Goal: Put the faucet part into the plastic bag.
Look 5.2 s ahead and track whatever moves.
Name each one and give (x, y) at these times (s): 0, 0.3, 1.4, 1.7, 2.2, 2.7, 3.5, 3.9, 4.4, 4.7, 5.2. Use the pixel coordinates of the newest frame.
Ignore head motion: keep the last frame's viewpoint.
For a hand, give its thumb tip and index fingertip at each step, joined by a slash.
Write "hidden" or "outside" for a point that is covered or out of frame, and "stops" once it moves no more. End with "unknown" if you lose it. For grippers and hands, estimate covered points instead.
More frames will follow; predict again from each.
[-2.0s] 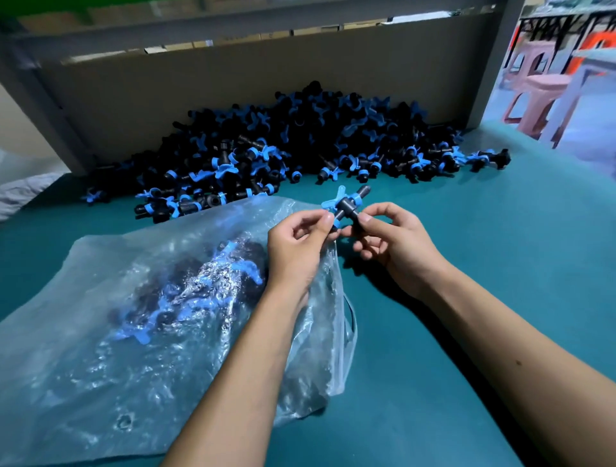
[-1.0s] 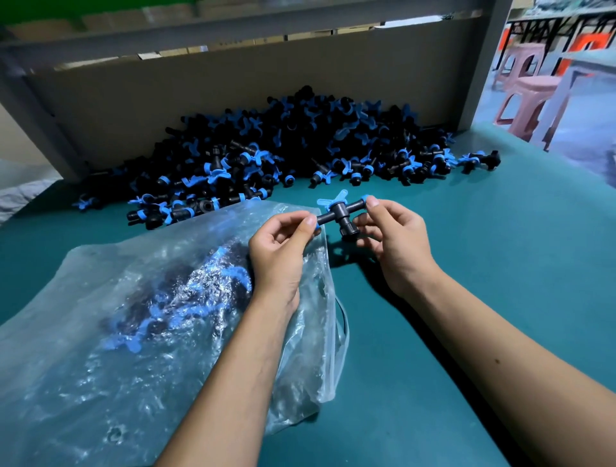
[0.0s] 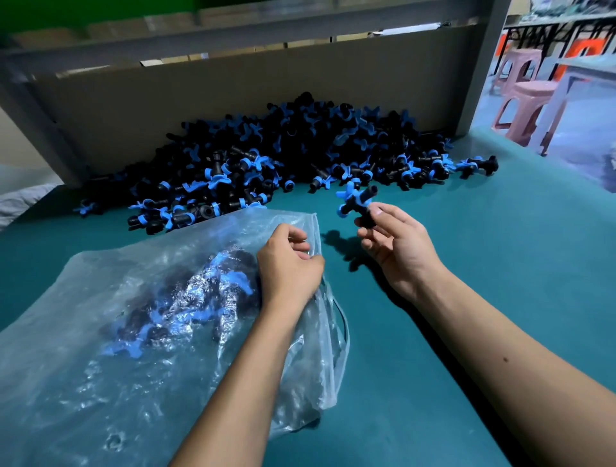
black and blue faucet part: (357, 201) (318, 233) hidden hidden hidden hidden hidden hidden hidden hidden hidden
black and blue faucet part: hidden hidden hidden hidden hidden (410, 196) (345, 226) (350, 226) (346, 220) (378, 205) (368, 211)
handful of black and blue faucet parts: hidden hidden hidden (238, 194) (334, 179) (354, 193) stops
left hand: (313, 257)/(307, 243) (282, 211)/(275, 204) (204, 206)/(173, 201) (239, 212)/(228, 211) (330, 202)/(334, 196) (338, 215)/(343, 208) (330, 236)/(322, 224) (336, 239)/(329, 234) (336, 223)/(328, 226) (357, 264)/(316, 252) (353, 282)/(314, 266)
right hand: (370, 211)/(367, 210) (333, 243)/(337, 230) (253, 201)/(259, 164) (263, 206)/(226, 159) (331, 203)/(339, 193) (396, 184)/(407, 190) (360, 227)/(359, 226) (372, 219)/(371, 217) (342, 240)/(359, 231) (391, 210)/(380, 221) (373, 219)/(375, 215)

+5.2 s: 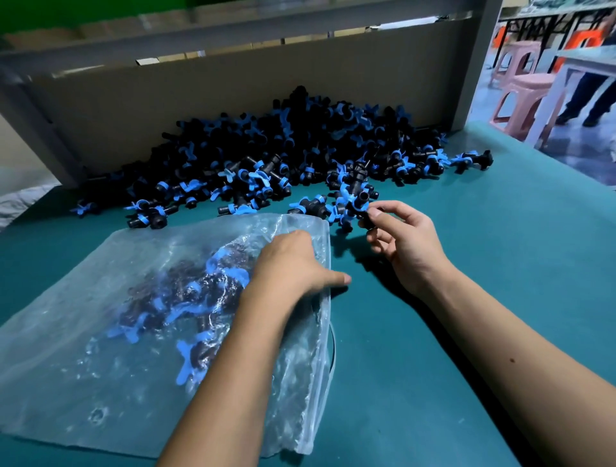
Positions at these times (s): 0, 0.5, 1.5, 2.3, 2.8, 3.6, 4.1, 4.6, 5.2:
clear plastic zip bag: (173, 335) (159, 335) (185, 317) (175, 316) (175, 316) (175, 316) (163, 316) (159, 319) (167, 317)
black and blue faucet part: (361, 207) (348, 216) hidden hidden hidden hidden hidden hidden hidden
black and blue faucet part: hidden hidden hidden (346, 228) (342, 218) (381, 193) (305, 245) hidden hidden
black and blue faucet part: hidden hidden hidden (316, 204) (316, 204) (316, 204) (316, 204) (316, 204) (342, 207)
left hand: (347, 278)/(308, 262) (290, 257)/(298, 255) (328, 248)/(327, 236) (337, 238)/(328, 227) (317, 224)/(311, 223) (325, 257)/(313, 238) (281, 185)/(275, 195) (301, 210)/(297, 209) (313, 247)/(311, 239)
right hand: (366, 215)/(368, 211) (362, 222)/(363, 209) (329, 233)/(324, 201) (353, 211)/(352, 231) (367, 206)/(369, 207) (393, 202)/(375, 207) (314, 249)/(330, 243) (330, 235)/(315, 233) (357, 227)/(352, 221)

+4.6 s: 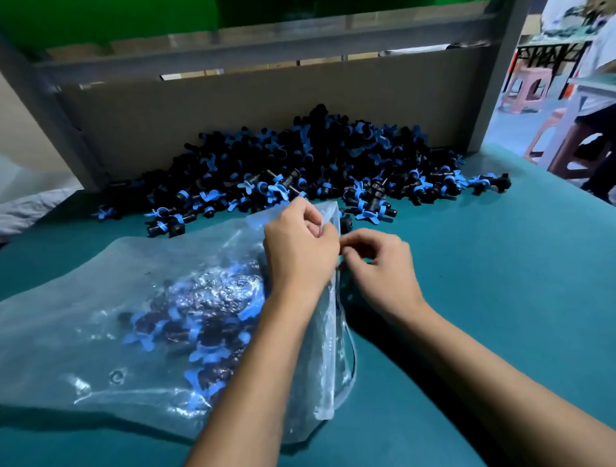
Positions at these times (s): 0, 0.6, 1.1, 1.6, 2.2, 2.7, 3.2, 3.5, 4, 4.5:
black and blue faucet part: (346, 223) (365, 224) (380, 230) (368, 231) (366, 235) (366, 228) (382, 218) (327, 257) hidden hidden
left hand: (323, 225)/(319, 224) (331, 262)/(329, 254) (344, 237)/(339, 239) (353, 239)/(347, 232) (345, 235)/(335, 229) (367, 226)/(341, 226) (307, 235)/(311, 232) (300, 194)/(302, 198) (317, 192)/(317, 197) (359, 245)/(358, 243)
right hand: (349, 252)/(335, 248) (375, 244)/(370, 238) (394, 228)/(378, 234) (383, 228)/(365, 231) (386, 227)/(378, 227) (368, 243)/(375, 238) (392, 229)/(383, 228) (339, 273)/(336, 258) (288, 264)/(280, 284) (372, 238)/(374, 221)

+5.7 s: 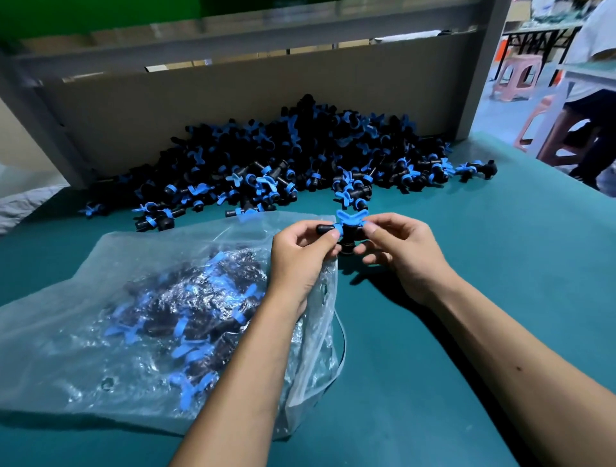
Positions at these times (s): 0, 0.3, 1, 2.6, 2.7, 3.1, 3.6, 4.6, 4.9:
clear plastic zip bag: (178, 325) (178, 325) (178, 325) (159, 326) (161, 325) (170, 327) stops
black and blue faucet part: (352, 198) (352, 198) (352, 198) (352, 198) (352, 198) (358, 196) (355, 218) (358, 227) (357, 224)
left hand: (336, 235)/(334, 229) (345, 234)/(340, 225) (334, 220)/(328, 226) (302, 188)/(301, 190) (295, 186)/(287, 173) (324, 235)/(325, 245) (332, 230)/(323, 217) (353, 237)/(344, 228) (334, 232)/(328, 225)
right hand: (365, 224)/(360, 227) (358, 231)/(363, 229) (347, 241)/(360, 234) unknown

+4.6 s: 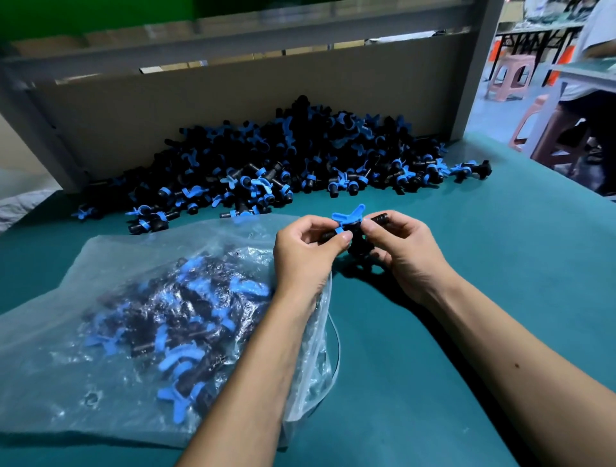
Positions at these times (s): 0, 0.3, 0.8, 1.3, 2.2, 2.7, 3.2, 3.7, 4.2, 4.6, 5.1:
clear plastic zip bag: (168, 332) (168, 332) (168, 332) (163, 331) (118, 343) (138, 346) (141, 340) (138, 344) (149, 343) stops
black and blue faucet part: (353, 229) (352, 225) (352, 216) (377, 209) hidden hidden hidden hidden hidden hidden hidden
black and blue faucet part: hidden hidden hidden hidden hidden (238, 217) (238, 217) (319, 225) (352, 247) (349, 240) (334, 238)
handful of black and blue faucet parts: hidden hidden hidden hidden hidden (254, 188) (259, 193) (304, 199) stops
left hand: (349, 239)/(339, 231) (329, 235)/(323, 227) (341, 220)/(329, 227) (311, 250)/(308, 225) (247, 184)/(252, 188) (276, 269)/(272, 266) (277, 262)/(276, 271) (297, 242)/(302, 242) (350, 246)/(344, 230) (334, 241)/(327, 234) (338, 253)/(321, 242)
right hand: (363, 223)/(360, 227) (376, 216)/(374, 216) (346, 240)/(360, 232) (400, 205)/(380, 213) (244, 245)/(244, 266) (268, 224)/(261, 182) (252, 225)/(260, 196) (325, 230)/(338, 204) (356, 231)/(352, 229) (367, 214)/(355, 214) (348, 238)/(348, 228)

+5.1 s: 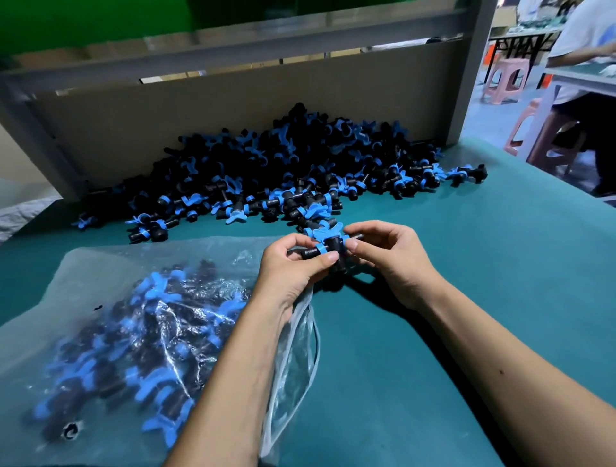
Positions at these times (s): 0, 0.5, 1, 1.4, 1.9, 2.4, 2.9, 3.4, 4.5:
black and blue faucet part: (332, 245) (330, 228) (364, 213) (355, 216) hidden hidden hidden hidden hidden
black and blue faucet part: hidden hidden (318, 231) (318, 231) (318, 237) (318, 241) (351, 233) (357, 248) (336, 235)
left hand: (336, 259)/(320, 249) (321, 231)/(307, 237) (348, 276)/(313, 256) (288, 261)/(293, 254) (286, 208)/(291, 206) (294, 264)/(297, 264) (297, 259)/(295, 252) (350, 265)/(341, 247) (328, 238)/(322, 244)
right hand: (346, 244)/(346, 234) (354, 228)/(367, 225) (379, 220)/(369, 227) (361, 225)/(361, 223) (277, 302)/(268, 284) (334, 262)/(314, 232) (353, 225)/(357, 236) (361, 220)/(369, 241) (335, 253)/(348, 241)

